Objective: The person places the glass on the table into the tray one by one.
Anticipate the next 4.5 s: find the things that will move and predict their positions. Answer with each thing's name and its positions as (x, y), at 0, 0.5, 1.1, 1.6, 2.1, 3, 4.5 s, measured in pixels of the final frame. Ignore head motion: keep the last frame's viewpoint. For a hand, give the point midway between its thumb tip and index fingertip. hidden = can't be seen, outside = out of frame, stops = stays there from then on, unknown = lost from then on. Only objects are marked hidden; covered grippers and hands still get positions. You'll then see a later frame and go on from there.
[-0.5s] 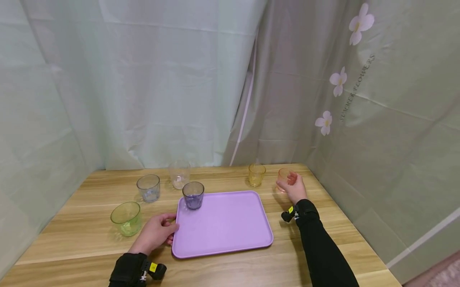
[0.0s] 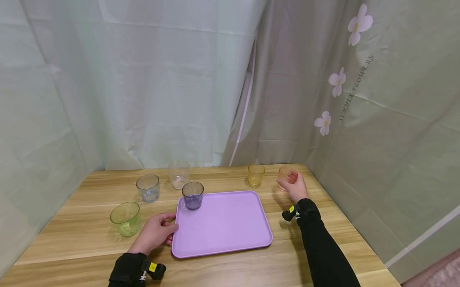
pink glass: (285, 178) (285, 177) (285, 175) (283, 174) (281, 171) (273, 166) (262, 167)
right hand: (278, 176) (278, 175) (278, 172) (276, 171) (273, 168) (266, 163) (254, 165)

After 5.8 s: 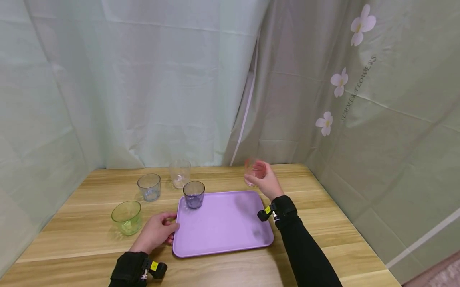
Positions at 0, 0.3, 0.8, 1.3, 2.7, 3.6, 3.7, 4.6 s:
pink glass: (252, 172) (249, 173) (246, 175) (243, 177) (232, 181) (226, 188) (226, 189) (222, 192)
right hand: (244, 169) (241, 171) (237, 174) (233, 175) (223, 182) (216, 187) (216, 188) (212, 191)

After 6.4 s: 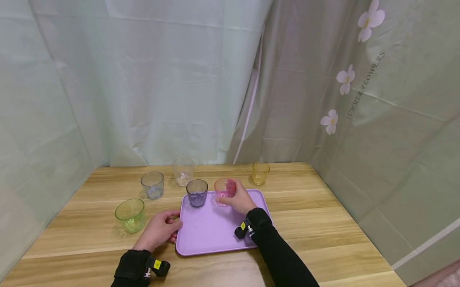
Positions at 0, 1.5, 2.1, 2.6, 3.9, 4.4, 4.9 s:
right hand: (215, 190) (220, 181) (224, 177) (229, 174) (245, 164) (254, 160) (259, 160)

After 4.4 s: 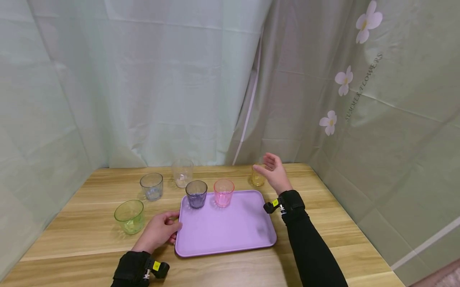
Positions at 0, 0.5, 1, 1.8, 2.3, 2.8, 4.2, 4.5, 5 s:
right hand: (253, 161) (258, 161) (260, 162) (259, 166) (257, 167) (255, 168) (252, 171) unknown

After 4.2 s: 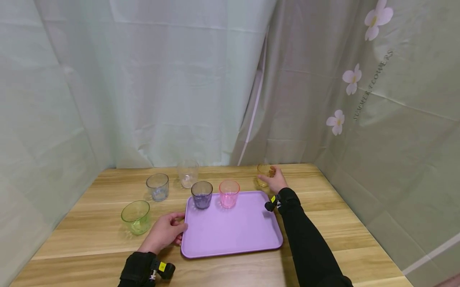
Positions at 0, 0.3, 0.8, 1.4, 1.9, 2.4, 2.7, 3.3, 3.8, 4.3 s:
yellow glass: (264, 175) (266, 175) (268, 174) (272, 174) (273, 172) (275, 173) (275, 173) (274, 172) (272, 171) (270, 170)

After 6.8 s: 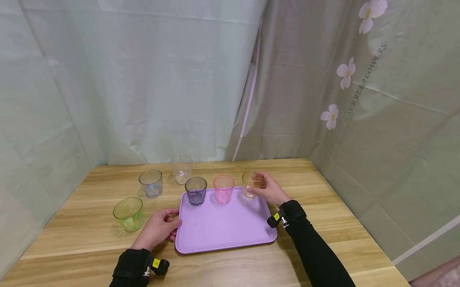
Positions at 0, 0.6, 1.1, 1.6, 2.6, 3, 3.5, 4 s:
left hand: (172, 218) (172, 218) (172, 218) (172, 217) (171, 216) (166, 210) (144, 191) (106, 188)
right hand: (244, 182) (242, 185) (242, 186) (245, 184) (261, 176) (265, 185) (263, 200) (262, 208)

